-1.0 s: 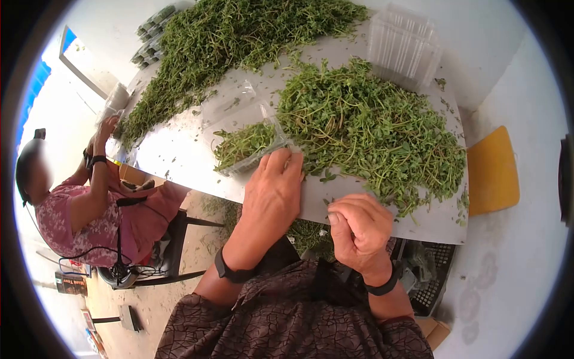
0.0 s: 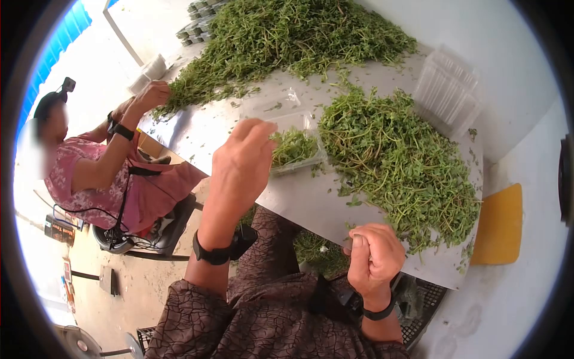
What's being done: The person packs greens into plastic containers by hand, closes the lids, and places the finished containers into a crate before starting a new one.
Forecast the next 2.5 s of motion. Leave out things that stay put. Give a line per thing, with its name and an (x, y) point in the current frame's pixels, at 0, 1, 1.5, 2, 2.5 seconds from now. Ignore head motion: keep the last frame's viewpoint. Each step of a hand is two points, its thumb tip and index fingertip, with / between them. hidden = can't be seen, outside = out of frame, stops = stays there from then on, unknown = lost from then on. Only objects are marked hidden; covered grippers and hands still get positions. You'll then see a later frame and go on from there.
small sprig of greens: hidden hidden hidden (377, 185) (274, 129)
left hand: (270, 143)/(273, 132) (379, 191)/(383, 175) (379, 188)/(382, 180) (361, 192)/(368, 179) (263, 143)/(264, 124)

